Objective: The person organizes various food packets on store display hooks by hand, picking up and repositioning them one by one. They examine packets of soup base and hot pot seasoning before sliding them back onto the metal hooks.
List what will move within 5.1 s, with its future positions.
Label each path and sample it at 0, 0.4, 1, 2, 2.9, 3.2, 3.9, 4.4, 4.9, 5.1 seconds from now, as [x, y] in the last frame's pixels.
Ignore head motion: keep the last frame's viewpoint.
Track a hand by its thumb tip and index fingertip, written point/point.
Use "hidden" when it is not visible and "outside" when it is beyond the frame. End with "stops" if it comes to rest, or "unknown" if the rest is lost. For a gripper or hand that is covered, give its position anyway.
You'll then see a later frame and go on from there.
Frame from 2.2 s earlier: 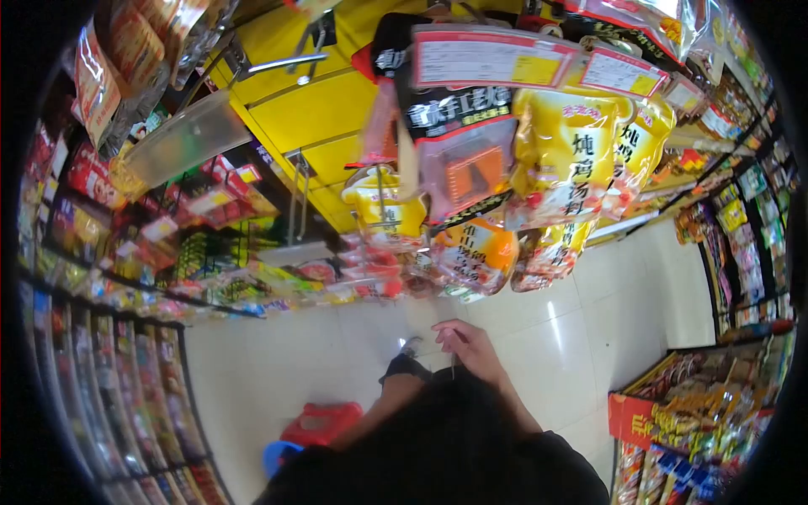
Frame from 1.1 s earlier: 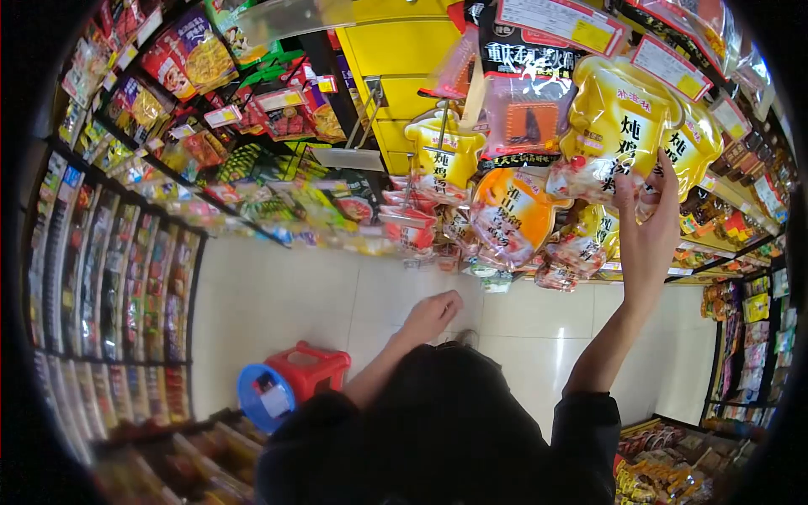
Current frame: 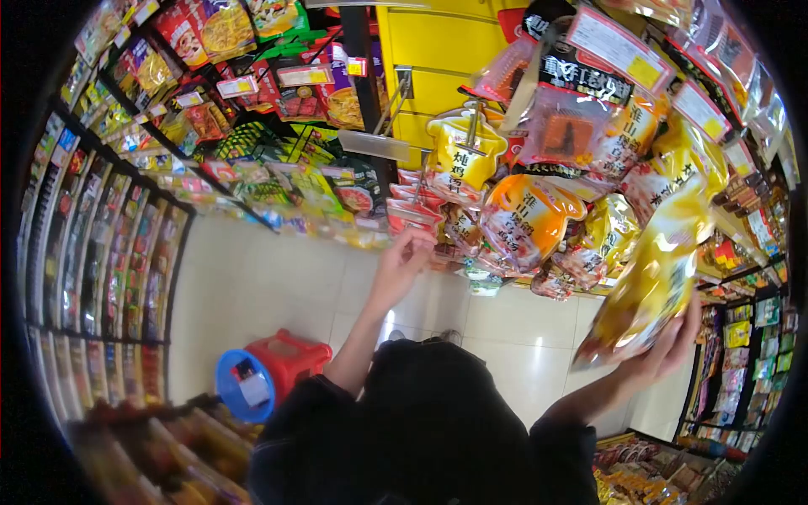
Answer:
yellow chicken soup seasoning packet: [649, 278] [425, 248] [377, 198] [382, 181] [385, 155] [404, 135] [385, 137] stops
yellow chicken soup seasoning packet: [463, 155] [463, 155] [463, 155] [463, 155] [463, 155] [463, 155] [458, 200] [449, 233] [403, 205] [396, 199]
left hand: [430, 246]/[432, 242] [405, 211]/[405, 199] [374, 151]/[367, 129] [379, 149]/[383, 137] [391, 118]/[384, 110] [398, 103]/[387, 101] [386, 149]/[372, 129] [418, 148]/[414, 115] [366, 160]/[375, 160] [374, 157]/[372, 151]
right hand: [677, 320]/[688, 288] [454, 266]/[465, 242] [445, 250]/[452, 230] [466, 245]/[466, 232] [478, 230]/[477, 212] [474, 185]/[503, 150] [488, 181]/[489, 184] [481, 217]/[478, 204] [425, 185]/[418, 173] [415, 177]/[410, 165]

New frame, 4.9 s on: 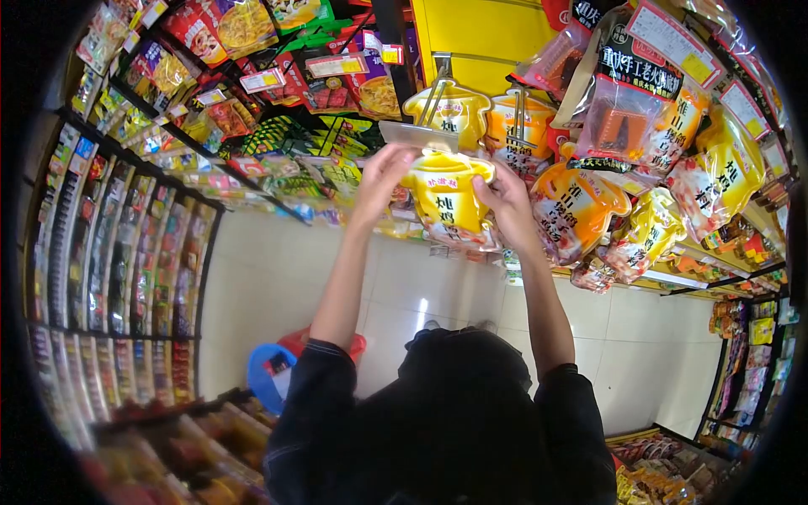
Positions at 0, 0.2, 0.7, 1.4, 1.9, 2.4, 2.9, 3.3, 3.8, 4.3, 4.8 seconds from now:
yellow chicken soup seasoning packet: [449, 199] [442, 193] [434, 181] [449, 141] [459, 129] [455, 136] [455, 136] [455, 136] [455, 136] [455, 136] hidden
yellow chicken soup seasoning packet: [717, 173] [717, 173] [717, 173] [717, 173] [717, 173] [717, 173] [723, 187] [728, 242] [482, 227] [441, 183] [440, 157]
left hand: [409, 152]/[417, 152] [417, 149]/[414, 143] [410, 143]/[412, 132] [430, 102]/[430, 93] [433, 110]/[430, 95] [453, 189]/[438, 159] [466, 178]/[456, 145] [468, 184]/[449, 150] [441, 181]/[448, 173] [412, 139]/[413, 139] [414, 120]/[424, 99]
right hand: [473, 178]/[465, 165] [462, 169]/[456, 157] [458, 163]/[456, 155] [470, 124]/[475, 120] [521, 205]/[525, 188] [723, 251]/[745, 247] [735, 215]/[754, 207] [746, 282]/[756, 252] [507, 248]/[514, 219] [458, 207]/[470, 176] [480, 230]/[483, 204]

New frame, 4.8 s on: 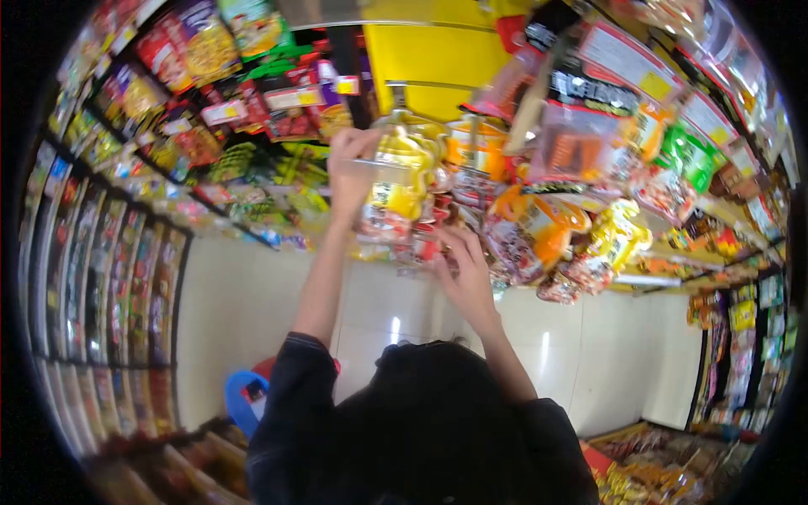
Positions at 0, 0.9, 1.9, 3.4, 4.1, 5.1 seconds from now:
yellow chicken soup seasoning packet: [607, 247] [607, 254] [405, 254] [387, 217] [397, 218] [400, 223]
orange soup seasoning packet: [530, 232] [530, 232] [530, 232] [530, 232] [530, 235] [501, 271]
left hand: [370, 150]/[379, 129] [384, 195]/[371, 166] [372, 214]/[376, 196] [377, 163]/[379, 145] [382, 185]/[382, 160] [484, 269]/[491, 232]
right hand: [438, 257]/[439, 232] [630, 275]/[623, 272] [439, 255]/[438, 248] [422, 232]/[425, 220] [567, 227]/[568, 215] [518, 251]/[513, 232]

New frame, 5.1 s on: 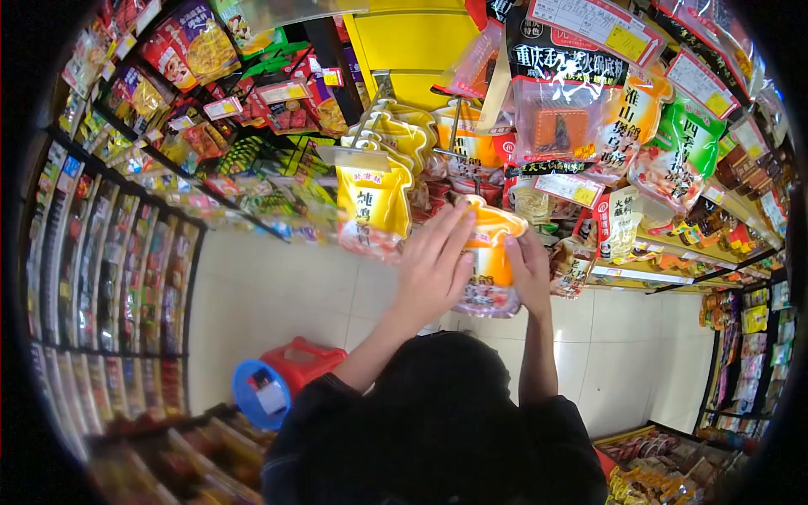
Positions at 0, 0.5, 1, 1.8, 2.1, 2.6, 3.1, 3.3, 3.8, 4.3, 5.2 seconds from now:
orange soup seasoning packet: [487, 259] [464, 207] [469, 205] [467, 208] [469, 203] [474, 188] [502, 173] [486, 172] [462, 163] stops
orange soup seasoning packet: [630, 126] [630, 126] [630, 126] [630, 126] [630, 126] [630, 126] [630, 126] [630, 126] [630, 126] [630, 123] [646, 132]
left hand: [466, 255]/[471, 216] [480, 214]/[469, 168] [486, 202]/[466, 160] [489, 208]/[466, 165] [493, 200]/[473, 156] [493, 203]/[475, 160] [496, 180]/[482, 139] [493, 186]/[479, 147] [415, 310]/[422, 304] [380, 370]/[380, 371] [389, 351]/[389, 352]
right hand: [507, 238]/[503, 219] [489, 192]/[485, 175] [491, 182]/[487, 168] [491, 182]/[486, 170] [491, 180]/[489, 170] [496, 169]/[500, 163] [503, 190]/[511, 172] [551, 235]/[545, 224] [643, 137]/[669, 125] [615, 112]/[673, 99] [650, 105]/[694, 110]

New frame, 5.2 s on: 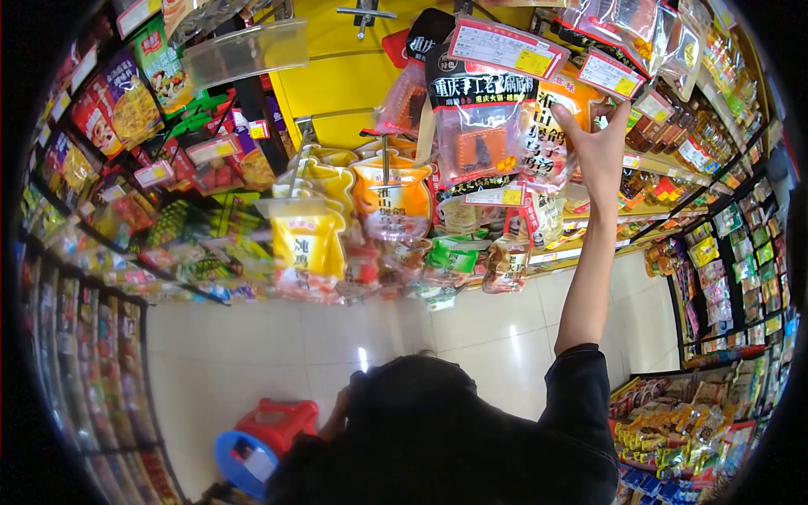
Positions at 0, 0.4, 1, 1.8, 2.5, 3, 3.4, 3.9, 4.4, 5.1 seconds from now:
orange soup seasoning packet: [555, 129] [562, 131] [592, 175] [585, 242] [405, 233] [400, 226] [412, 219] [407, 220] [399, 219] [399, 219]
left hand: [359, 389]/[359, 390] [361, 386]/[360, 387] [360, 383]/[358, 381] [401, 315]/[408, 311] [414, 246]/[410, 207] [415, 232]/[409, 191] [417, 217]/[407, 182] [415, 228]/[405, 193] [384, 345]/[389, 340] [356, 379]/[359, 376]
right hand: [556, 105]/[597, 98] [576, 97]/[599, 83] [618, 130]/[616, 106] [615, 214]/[618, 179] [414, 235]/[421, 197] [415, 221]/[424, 189] [477, 240]/[479, 218] [537, 274]/[540, 261] [626, 218]/[638, 205] [471, 207]/[475, 202]

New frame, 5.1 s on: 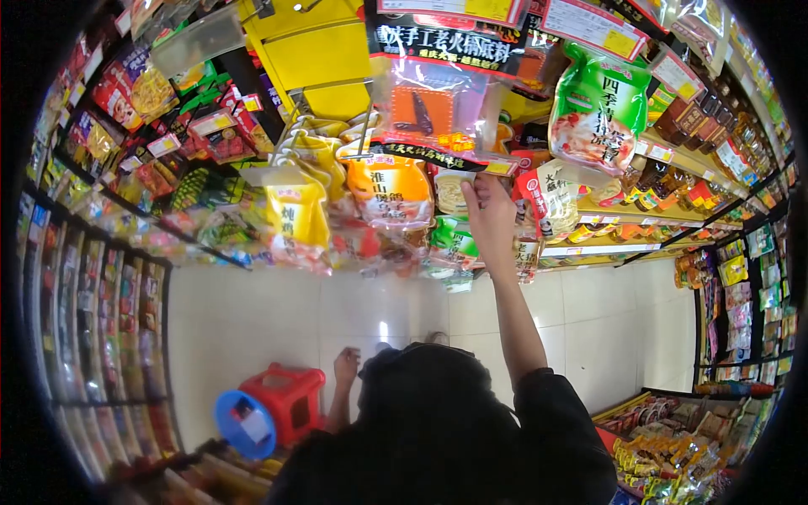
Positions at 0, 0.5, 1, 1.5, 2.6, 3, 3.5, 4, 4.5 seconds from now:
white and red hot pot dipping sauce packet: [454, 192] [468, 201] [467, 214] [450, 235] [302, 122] [306, 96] [310, 84] [330, 67] [334, 38]
left hand: [353, 352]/[357, 350] [399, 268]/[407, 248] [408, 247]/[409, 208] [404, 237]/[406, 210] [286, 53]/[297, 43] [296, 25]/[295, 8] [301, 15]/[308, 11] [317, 14]/[300, 5] [324, 24]/outside
right hand: [467, 185]/[473, 180] [497, 195]/[499, 194] [508, 199]/[509, 189] [483, 226]/[474, 221] [448, 286]/[432, 279] [448, 292]/[433, 289] [450, 293]/[436, 290] [456, 291]/[445, 290] [480, 219]/[486, 204]

